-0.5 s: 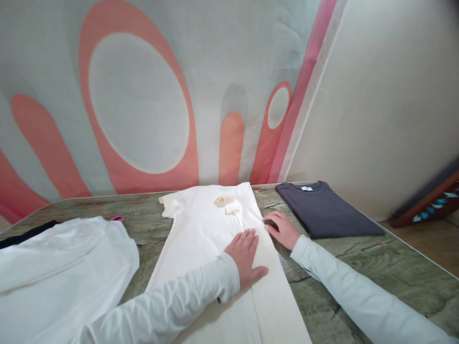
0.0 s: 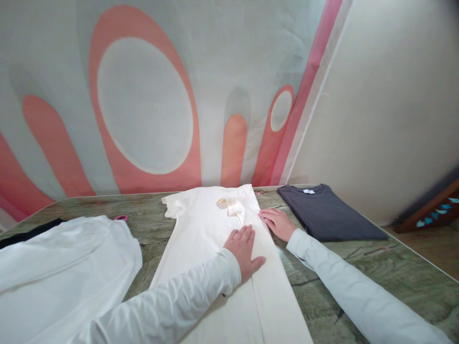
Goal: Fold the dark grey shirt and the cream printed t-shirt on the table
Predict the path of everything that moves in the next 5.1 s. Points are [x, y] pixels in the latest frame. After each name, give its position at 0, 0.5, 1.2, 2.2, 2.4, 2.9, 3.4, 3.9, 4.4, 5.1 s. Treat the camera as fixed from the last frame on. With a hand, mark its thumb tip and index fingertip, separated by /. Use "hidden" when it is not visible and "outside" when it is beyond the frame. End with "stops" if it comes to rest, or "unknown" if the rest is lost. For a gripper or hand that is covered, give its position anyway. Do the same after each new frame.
right hand: [266, 221]/[259, 219] [263, 212]/[256, 209] [251, 202]/[249, 196] [251, 199]/[250, 192] [248, 204]/[244, 198] [245, 203]/[244, 201] [241, 207]/[237, 207] [243, 208]/[235, 205] [240, 210]/[235, 206] [241, 209]/[237, 200]

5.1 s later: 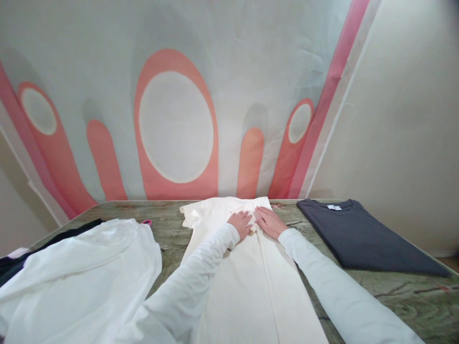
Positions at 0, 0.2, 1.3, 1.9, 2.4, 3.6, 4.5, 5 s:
cream printed t-shirt: [240, 259] [240, 259] [239, 256] [241, 261] [241, 267] [227, 266] [230, 263] [234, 261]
left hand: [252, 226]/[252, 216] [251, 227]/[245, 213] [248, 226]/[240, 211] unknown
right hand: [257, 220]/[254, 211] [257, 219]/[255, 212] [266, 203]/[269, 198] [267, 216]/[270, 208] [269, 233]/[270, 221] [259, 247]/[256, 230] unknown

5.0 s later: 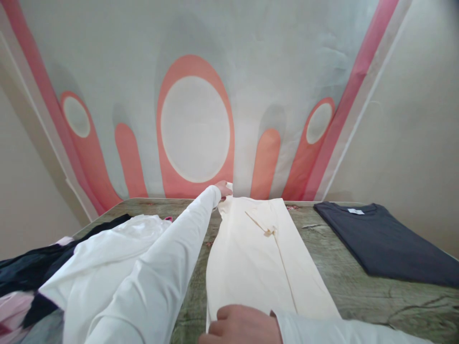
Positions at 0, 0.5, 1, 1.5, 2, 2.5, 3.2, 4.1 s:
cream printed t-shirt: [255, 259] [263, 259] [270, 260] [266, 255] [265, 257] stops

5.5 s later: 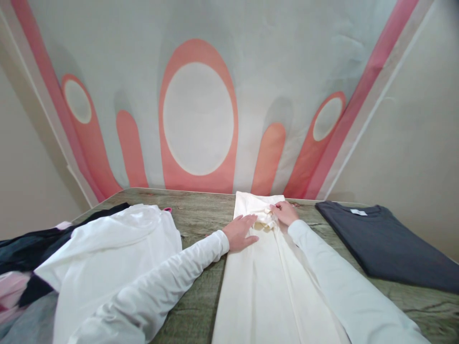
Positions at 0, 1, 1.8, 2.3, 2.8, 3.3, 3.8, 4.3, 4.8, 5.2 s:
left hand: [257, 238]/[259, 218] [255, 232]/[258, 221] [263, 228]/[262, 227] [258, 219]/[259, 217] [255, 222]/[257, 214] [256, 223]/[257, 213] [256, 223]/[251, 211] [256, 226]/[251, 211] [243, 215]/[243, 208] [242, 215]/[244, 208]
right hand: [272, 207]/[275, 209] [275, 205]/[272, 204] [278, 212]/[269, 211] [277, 210]/[268, 210] [251, 209]/[248, 202] [245, 204]/[243, 197] [262, 208]/[257, 200] [270, 212]/[266, 204] [282, 219]/[282, 210] [287, 220]/[285, 212]

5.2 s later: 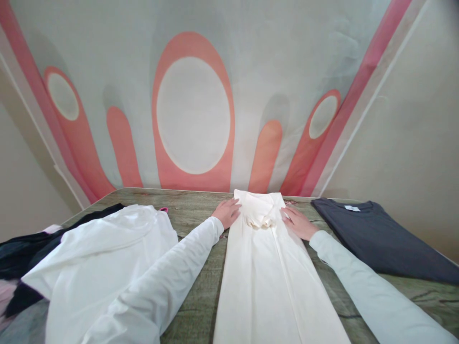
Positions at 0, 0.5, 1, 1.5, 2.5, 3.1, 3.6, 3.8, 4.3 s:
cream printed t-shirt: [265, 255] [268, 257] [276, 251] [274, 251] [270, 249] [272, 250] [262, 247] stops
left hand: [239, 214]/[242, 207] [246, 221]/[246, 210] [248, 228]/[237, 216] [214, 201]/[211, 201] [202, 200]/[199, 201] [204, 206]/[200, 207] [197, 199]/[194, 199] stops
right hand: [284, 218]/[281, 210] [276, 218]/[274, 208] [270, 208]/[266, 200] [285, 233]/[278, 218] [271, 251]/[262, 231] [286, 251]/[278, 235] [279, 235]/[274, 222] [291, 239]/[286, 229] [323, 310]/[334, 312]

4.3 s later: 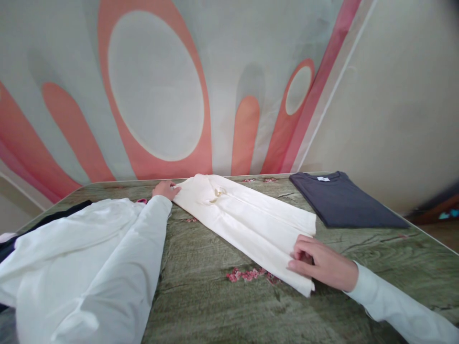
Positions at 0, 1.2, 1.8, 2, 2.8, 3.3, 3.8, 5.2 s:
left hand: [181, 188]/[175, 187] [264, 249]/[264, 238] [268, 236]/[272, 232] [269, 241]/[272, 236] [250, 228]/[252, 224] [231, 217]/[230, 216] [255, 233]/[262, 227] [299, 321]/[312, 280]
right hand: [294, 265]/[303, 265] [308, 251]/[297, 238] [318, 334]/[290, 277] outside/[292, 284] [322, 274]/[310, 270] [303, 263]/[296, 253] [306, 262]/[299, 251] [313, 246]/[304, 236]

